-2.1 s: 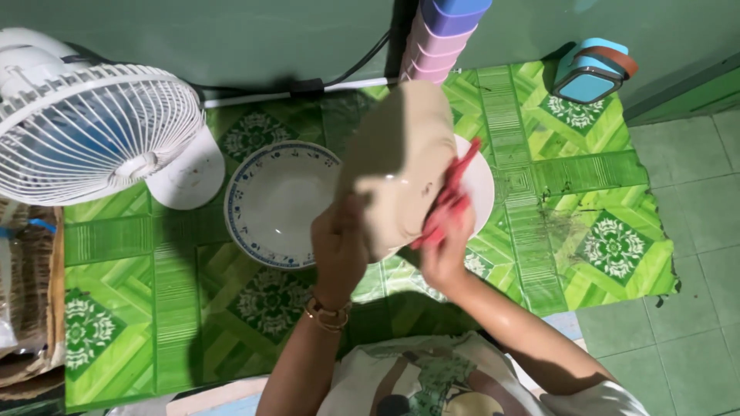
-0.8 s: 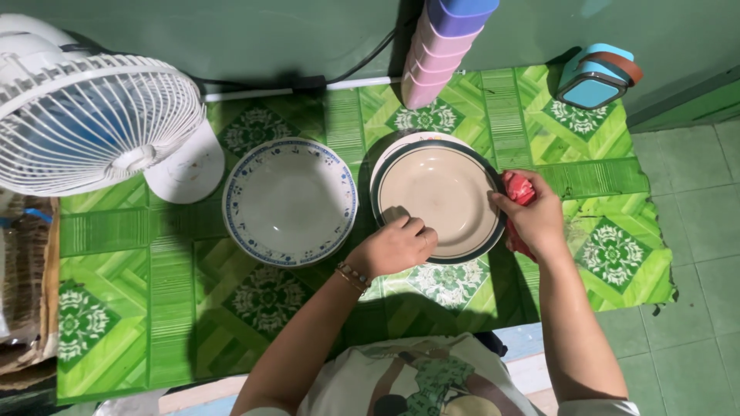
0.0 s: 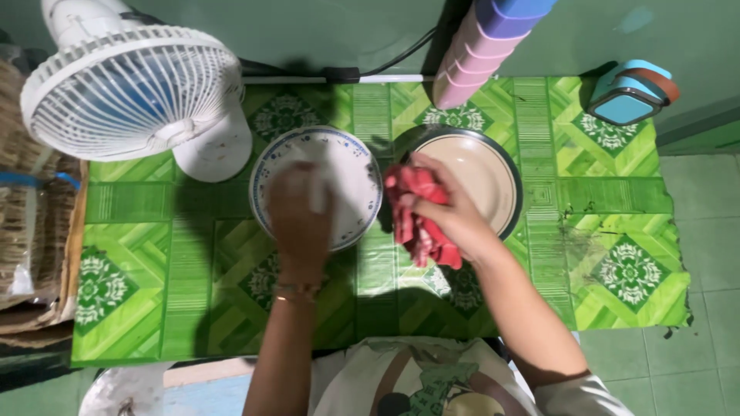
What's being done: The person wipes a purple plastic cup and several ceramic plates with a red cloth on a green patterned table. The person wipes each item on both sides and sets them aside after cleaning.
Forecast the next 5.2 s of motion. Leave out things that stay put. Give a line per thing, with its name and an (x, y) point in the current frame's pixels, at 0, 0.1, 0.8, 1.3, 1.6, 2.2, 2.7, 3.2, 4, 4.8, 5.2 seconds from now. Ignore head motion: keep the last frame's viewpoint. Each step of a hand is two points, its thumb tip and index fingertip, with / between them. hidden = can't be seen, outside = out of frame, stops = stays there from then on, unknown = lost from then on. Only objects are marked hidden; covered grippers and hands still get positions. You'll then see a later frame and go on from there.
red checked cloth: (419, 211) (398, 220) (420, 200) (375, 205) (402, 162) (386, 221) (390, 228) (391, 243) (501, 166) (429, 162) (428, 137)
white plate with blue patterned rim: (316, 190) (316, 190) (339, 199) (383, 202) (412, 214) (402, 211) (391, 216) (392, 217) (403, 183) (411, 196) (416, 192)
left hand: (336, 189)/(318, 170) (286, 184)/(258, 167) (281, 197)/(279, 188) (329, 238)/(317, 195) (351, 244)/(339, 195) (347, 240)/(338, 194) (338, 237)/(333, 190) (333, 229)/(336, 189) (334, 185)/(354, 202) (373, 197)/(379, 231) (374, 199)/(372, 235)
right hand: (393, 204)/(407, 154) (370, 212)/(383, 165) (391, 190)/(405, 150) (362, 250)/(346, 214) (375, 216)/(372, 165) (391, 268)/(376, 227) (401, 271)/(383, 246) (369, 313)/(368, 254) (468, 162)/(479, 135) (399, 204)/(401, 175) (405, 175)/(404, 147)

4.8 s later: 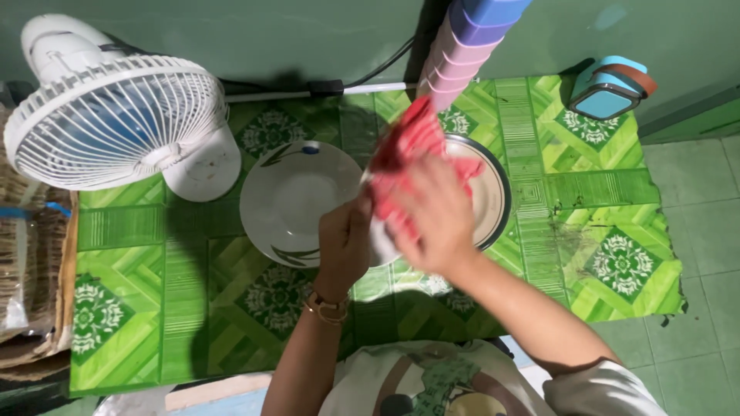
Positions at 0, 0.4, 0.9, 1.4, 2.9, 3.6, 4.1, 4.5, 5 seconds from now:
red checked cloth: (414, 162) (411, 137) (429, 206) (422, 171) (447, 240) (385, 213) (390, 191) (375, 223) (397, 235)
white plate with blue patterned rim: (399, 196) (404, 192) (371, 164) (413, 192) (396, 222) (410, 214) (415, 212) (394, 197) (379, 197)
left hand: (360, 201)/(369, 234) (361, 202)/(362, 238) (280, 180)/(318, 187) (357, 219)/(370, 246) (325, 198)/(354, 197) (348, 235)/(337, 211) (362, 221)/(351, 194) (327, 223)/(330, 205) (303, 210)/(319, 195)
right hand: (387, 206)/(387, 176) (391, 177)/(388, 148) (397, 260)/(397, 240) (393, 227)/(385, 183) (445, 296)/(432, 261) (374, 255)/(365, 206) (385, 234)/(368, 193) (375, 251)/(358, 217) (380, 289)/(370, 238)

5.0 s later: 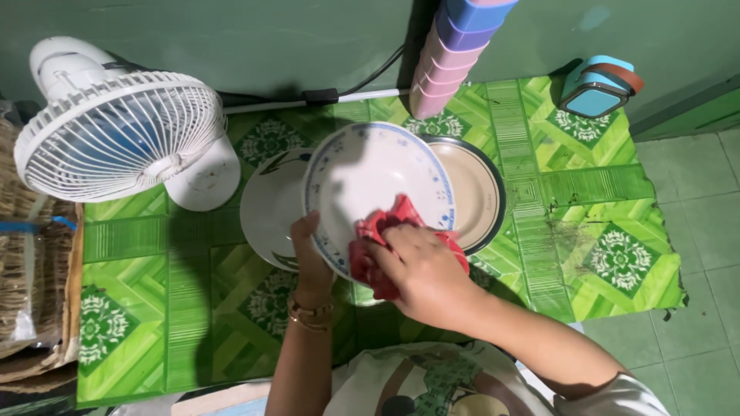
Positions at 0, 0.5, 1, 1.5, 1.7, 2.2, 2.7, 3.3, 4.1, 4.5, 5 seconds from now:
red checked cloth: (395, 240) (516, 213) (415, 186) (416, 174) (429, 176) (408, 222) (498, 200) (529, 201) (531, 187) (434, 206) (367, 226)
white plate with blue patterned rim: (378, 203) (413, 188) (409, 199) (403, 209) (412, 209) (403, 197) (476, 223) (455, 215) (441, 208) (437, 202) (437, 202)
left hand: (304, 218)/(319, 203) (315, 198)/(327, 183) (373, 223)/(385, 240) (367, 226)/(377, 254) (362, 222)/(378, 255) (318, 218)/(349, 251) (450, 278)/(424, 270) (428, 271)/(421, 249) (424, 268)/(411, 242) (404, 247)/(392, 224) (266, 223)/(245, 217)
right hand: (380, 294)/(368, 244) (471, 215)/(493, 156) (393, 255)/(381, 202) (407, 219)/(403, 182) (407, 211)/(406, 181) (383, 278)/(383, 250) (540, 164)/(496, 162) (493, 199)/(512, 179) (511, 189)/(535, 169) (410, 199)/(427, 175) (339, 231)/(347, 202)

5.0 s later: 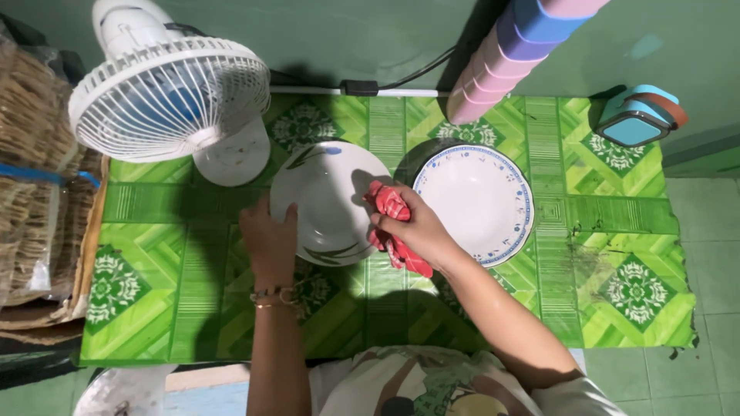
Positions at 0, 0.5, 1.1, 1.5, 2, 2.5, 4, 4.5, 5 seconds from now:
red checked cloth: (393, 222) (406, 216) (412, 214) (403, 230) (432, 213) (444, 206) (434, 263) (549, 191) (451, 176)
white plate with blue tulip design: (332, 202) (340, 219) (386, 213) (403, 220) (399, 214) (399, 216) (416, 215) (424, 204) (424, 215)
left hand: (293, 208)/(273, 201) (292, 215)/(288, 204) (330, 241)/(314, 200) (348, 245)/(341, 202) (349, 245)/(335, 201) (343, 246)/(329, 201) (337, 220)/(357, 194) (342, 211)/(352, 219) (370, 235)/(382, 270)
right hand: (366, 223)/(376, 197) (385, 204)/(393, 181) (398, 257)/(375, 224) (404, 275)/(390, 246) (420, 265)/(402, 229) (429, 259)/(410, 218) (398, 295)/(394, 271) (493, 195)/(524, 169) (425, 224)/(416, 184)

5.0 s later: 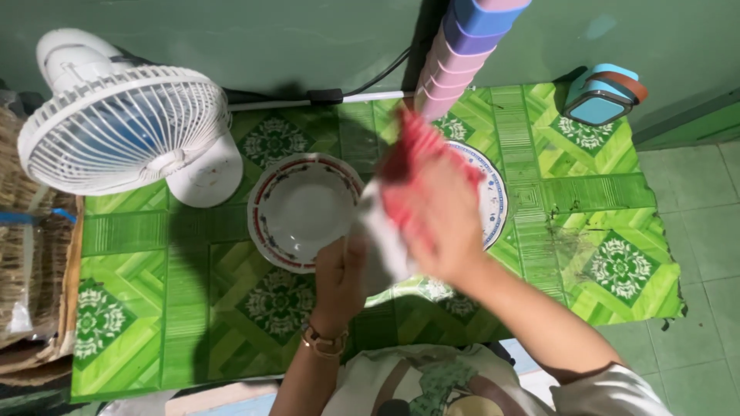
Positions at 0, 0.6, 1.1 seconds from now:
red checked cloth: (419, 173) (410, 190) (389, 196)
white plate with blue tulip design: (399, 214) (394, 213) (370, 189)
left hand: (345, 240)/(362, 274) (334, 236)/(346, 275) (305, 212)/(333, 218)
right hand: (398, 224)/(384, 185) (374, 214)/(360, 190) (347, 243)/(347, 223)

